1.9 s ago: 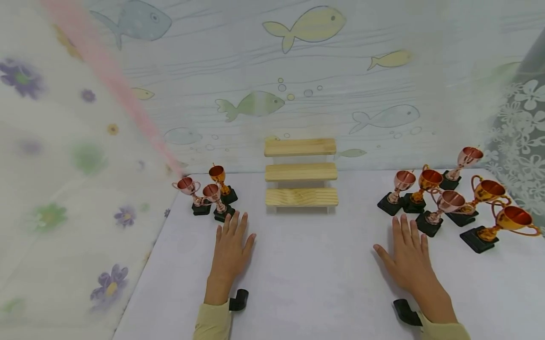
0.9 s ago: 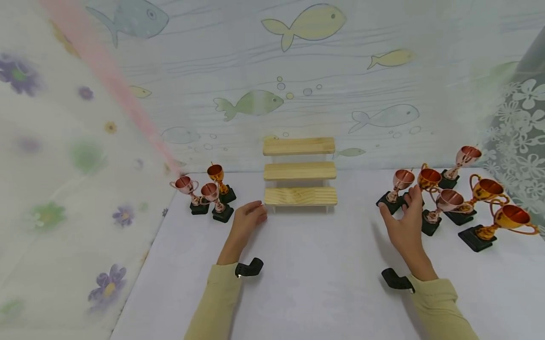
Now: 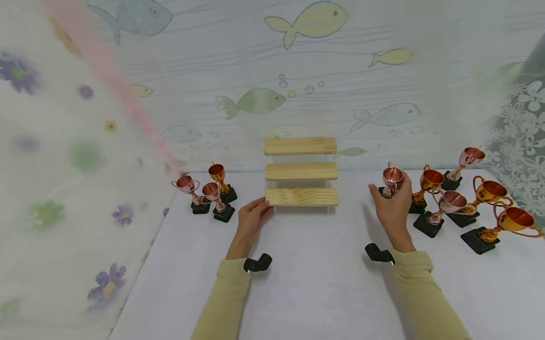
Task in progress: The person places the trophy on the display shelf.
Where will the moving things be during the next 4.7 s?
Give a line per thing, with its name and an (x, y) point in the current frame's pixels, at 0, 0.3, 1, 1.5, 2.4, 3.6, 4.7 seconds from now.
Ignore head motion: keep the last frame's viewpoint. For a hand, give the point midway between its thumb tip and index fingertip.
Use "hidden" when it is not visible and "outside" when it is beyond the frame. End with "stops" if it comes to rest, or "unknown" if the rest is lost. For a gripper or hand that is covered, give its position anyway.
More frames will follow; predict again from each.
rose gold trophy: (390, 183) (383, 185) (377, 174) (365, 165) (322, 151) (280, 128) (272, 124)
right hand: (382, 178) (380, 175) (372, 165) (364, 155) (320, 143) (278, 117) (268, 114)

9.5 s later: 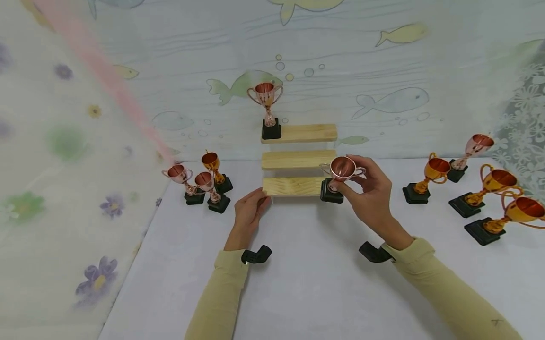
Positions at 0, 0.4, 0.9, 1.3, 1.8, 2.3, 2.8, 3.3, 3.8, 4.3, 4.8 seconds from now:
rose gold trophy: (337, 179) (321, 157) (311, 136) (308, 117) (301, 111) (296, 109) stops
right hand: (335, 171) (320, 146) (312, 125) (309, 104) (300, 95) (294, 93) (292, 93) (305, 103) (372, 113) (426, 139) (428, 161)

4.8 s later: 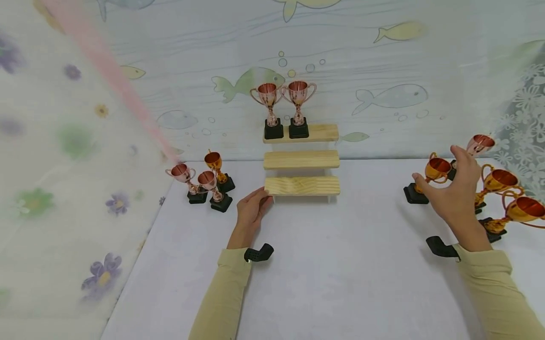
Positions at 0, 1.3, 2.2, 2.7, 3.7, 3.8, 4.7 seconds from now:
gold trophy: (427, 179) (417, 179) (366, 179) (347, 168) (332, 115) (330, 114) (328, 107)
right hand: (429, 160) (419, 165) (366, 168) (347, 158) (332, 103) (331, 100) (327, 89)

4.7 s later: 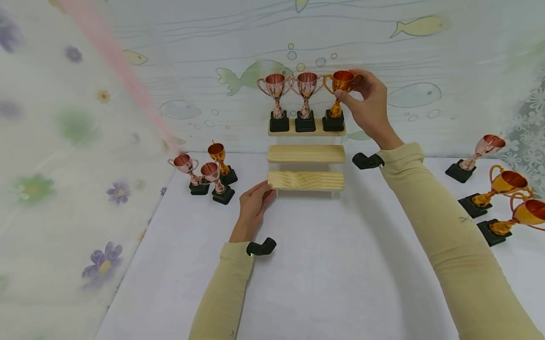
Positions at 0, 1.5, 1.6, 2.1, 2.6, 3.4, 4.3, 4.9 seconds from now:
gold trophy: (513, 222) (513, 222) (513, 222) (513, 222) (507, 224) (483, 215) (382, 180) (328, 144)
right hand: (338, 82) outside outside outside (526, 215) (493, 200) (381, 170) (326, 131)

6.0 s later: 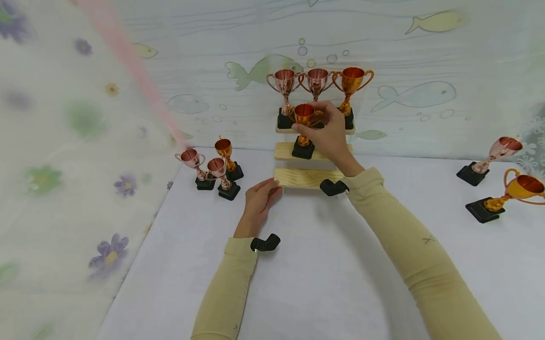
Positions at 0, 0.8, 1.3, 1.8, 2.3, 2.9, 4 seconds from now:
gold trophy: (303, 131) (291, 130) (287, 130) stops
right hand: (298, 117) (285, 116) (280, 115) (282, 118) (333, 133) (536, 148) (515, 178)

